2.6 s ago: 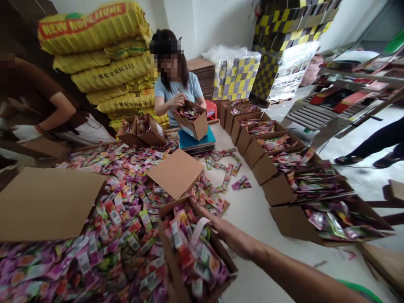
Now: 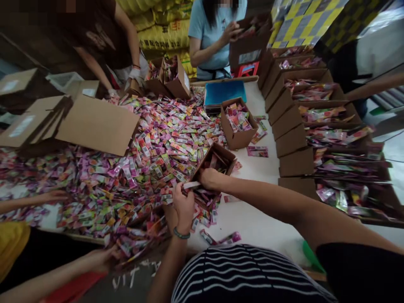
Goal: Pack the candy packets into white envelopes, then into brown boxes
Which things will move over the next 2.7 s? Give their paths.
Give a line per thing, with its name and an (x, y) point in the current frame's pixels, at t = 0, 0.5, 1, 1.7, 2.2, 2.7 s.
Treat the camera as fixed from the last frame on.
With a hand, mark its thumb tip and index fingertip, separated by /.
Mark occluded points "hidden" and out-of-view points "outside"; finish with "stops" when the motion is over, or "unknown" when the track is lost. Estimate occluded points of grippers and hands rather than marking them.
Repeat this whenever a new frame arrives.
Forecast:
left hand: (189, 189)/(187, 183) (173, 185)/(153, 171) (197, 177)/(193, 167) (203, 183)/(182, 167) (198, 179)/(189, 162) (199, 179)/(179, 159)
right hand: (203, 185)/(200, 181) (204, 184)/(199, 181) (224, 161)/(225, 154) (215, 150)/(212, 146) (236, 153)/(230, 147) (207, 165)/(214, 166)

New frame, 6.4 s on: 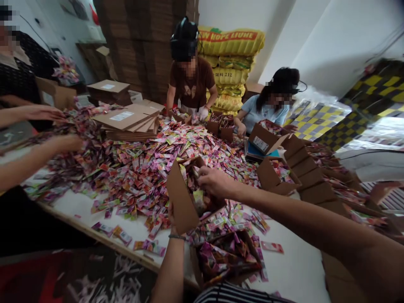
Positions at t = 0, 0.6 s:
brown cardboard box of candy packets: (193, 192) (186, 208)
right hand: (204, 187)/(201, 190) (198, 183)/(189, 180)

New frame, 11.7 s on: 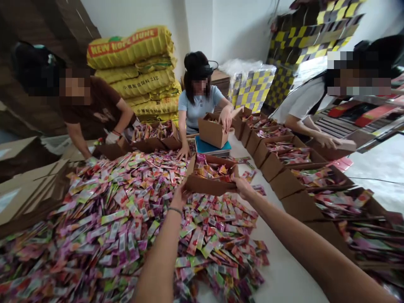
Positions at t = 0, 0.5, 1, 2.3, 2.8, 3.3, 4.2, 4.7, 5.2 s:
foldable brown box with white label: (19, 200) (19, 200) (19, 200) (19, 200) (59, 246) outside outside outside outside
left hand: (187, 182)/(189, 181) (204, 227)/(202, 227) outside unknown
right hand: (227, 178)/(225, 178) (220, 161)/(220, 166) (218, 262)/(215, 234) (164, 260)/(171, 238) (157, 261)/(166, 232) (192, 269)/(184, 261) outside outside outside

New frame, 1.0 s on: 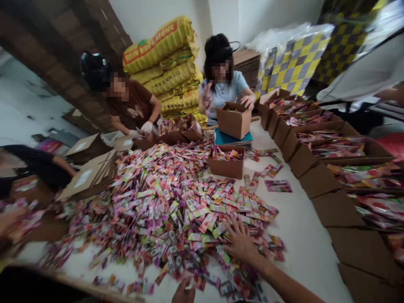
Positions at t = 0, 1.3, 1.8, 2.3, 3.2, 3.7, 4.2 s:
foldable brown box with white label: (85, 178) (85, 178) (111, 208) (165, 275) (201, 300) outside outside
right hand: (227, 240)/(227, 218) (184, 229)/(190, 214) (178, 228)/(186, 209) (197, 235)/(193, 230) outside (204, 283)/(215, 289) (196, 280)/(200, 278)

